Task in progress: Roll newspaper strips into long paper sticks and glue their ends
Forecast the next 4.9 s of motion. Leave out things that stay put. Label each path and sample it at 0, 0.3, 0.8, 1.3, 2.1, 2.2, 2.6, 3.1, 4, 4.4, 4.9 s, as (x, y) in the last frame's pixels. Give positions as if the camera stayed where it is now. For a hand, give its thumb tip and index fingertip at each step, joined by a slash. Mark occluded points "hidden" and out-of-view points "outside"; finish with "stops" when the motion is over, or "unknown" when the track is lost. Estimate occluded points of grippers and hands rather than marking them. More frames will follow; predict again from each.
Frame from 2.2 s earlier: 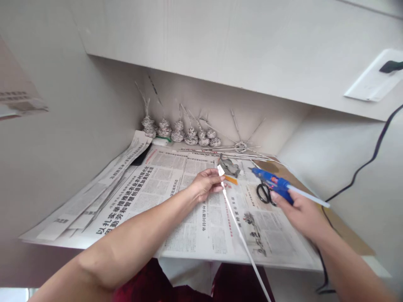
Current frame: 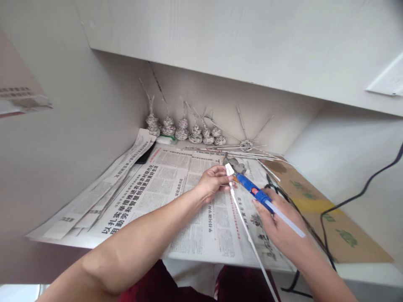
blue hot glue gun: (258, 195) (260, 195) (286, 196) (295, 194) (307, 191) stops
long rolled paper stick: (249, 236) (250, 236) (251, 241) (256, 251) (250, 233) (250, 229) (247, 226) (247, 218) stops
left hand: (236, 178)/(229, 171) (236, 178)/(229, 171) (235, 177)/(228, 171) (235, 178)/(228, 172) (230, 175)/(228, 172) (228, 174)/(228, 171) (224, 172)/(225, 169) (220, 168)/(221, 166) stops
right hand: (259, 203)/(256, 195) (261, 205)/(258, 192) (291, 206)/(290, 193) unknown

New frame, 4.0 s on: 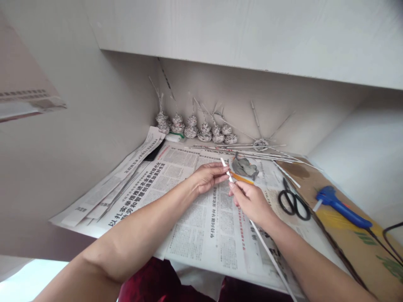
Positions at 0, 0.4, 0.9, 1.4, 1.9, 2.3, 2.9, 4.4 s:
left hand: (227, 170)/(228, 166) (228, 168)/(231, 165) (227, 168)/(229, 165) (227, 168)/(228, 165) (225, 167)/(228, 164) (223, 162)/(222, 165) (220, 154)/(221, 166) (229, 166)/(229, 169)
right hand: (229, 185)/(232, 196) (235, 180)/(236, 195) (233, 183)/(231, 194) (232, 182)/(229, 193) (238, 179)/(239, 192) (240, 177)/(238, 188) (230, 183)/(230, 196) (230, 184)/(229, 194)

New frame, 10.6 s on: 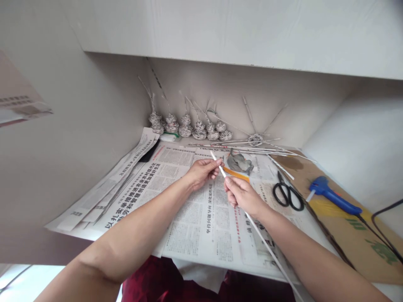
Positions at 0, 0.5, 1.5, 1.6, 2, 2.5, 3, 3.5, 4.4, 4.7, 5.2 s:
long rolled paper stick: (253, 224) (260, 224) (254, 223) (259, 224) (254, 224) (254, 224) (257, 225) (252, 219) (253, 218) (254, 218) (243, 215)
left hand: (223, 160)/(224, 166) (222, 160)/(224, 165) (223, 162)/(226, 166) (223, 162)/(226, 166) (223, 162)/(226, 167) (223, 162)/(226, 168) (222, 161)/(226, 167) (219, 157)/(221, 164) (222, 163)/(222, 168) (220, 159)/(220, 165) (215, 155)/(213, 162)
right hand: (227, 178)/(228, 190) (230, 176)/(232, 191) (229, 176)/(230, 189) (230, 176)/(231, 189) (228, 177)/(227, 189) (229, 176)/(229, 189) (229, 176)/(230, 191) (227, 176)/(226, 189) (228, 176)/(224, 189) (229, 176)/(226, 189) (219, 189)/(222, 197)

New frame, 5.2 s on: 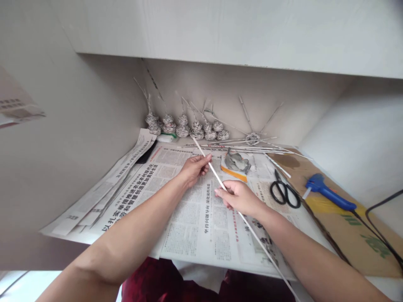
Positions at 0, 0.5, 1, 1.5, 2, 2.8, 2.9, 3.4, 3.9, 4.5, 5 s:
blue hot glue gun: (324, 189) (324, 189) (324, 189) (324, 189) (324, 189) (313, 192) (293, 204) (262, 217) (263, 215) (262, 218) (267, 221)
long rolled paper stick: (240, 214) (243, 210) (244, 208) (244, 209) (234, 199) (239, 209) stops
left hand: (212, 155)/(210, 162) (221, 170)/(221, 170) (219, 165)/(218, 169) (219, 164)/(218, 168) (219, 164)/(217, 164) (227, 168)/(228, 167) (227, 169)/(229, 167) (229, 168)/(231, 168) stops
right hand: (217, 189)/(219, 196) (220, 182)/(217, 188) (222, 180)/(218, 183) (224, 180)/(222, 177) (293, 177)/(289, 169) (303, 204)/(301, 196) (284, 213)/(284, 205) (260, 224)/(259, 210) (260, 224)/(258, 209) (262, 223)/(259, 215) (265, 223)/(261, 215)

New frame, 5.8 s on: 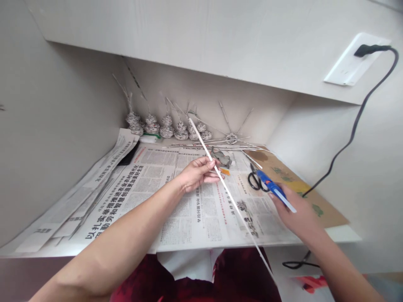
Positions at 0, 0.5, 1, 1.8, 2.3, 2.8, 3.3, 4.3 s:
blue hot glue gun: (271, 185) (291, 183) (289, 177) stops
long rolled paper stick: (229, 194) (231, 197) (225, 196) (224, 194) (219, 185) (214, 188) (211, 190) (195, 144)
left hand: (216, 163)/(218, 163) (217, 164)/(216, 166) (215, 162)/(214, 164) (213, 160)/(213, 162) (205, 156)/(204, 155) (205, 159)/(204, 156) (200, 155)/(199, 154) (208, 145)/(209, 144)
right hand: (272, 195)/(273, 184) (296, 191)/(297, 183) (297, 182)/(292, 173) (250, 179)/(246, 181) (204, 169)/(206, 176) (208, 173)/(206, 186) (207, 175)/(206, 190) (204, 181)/(202, 190)

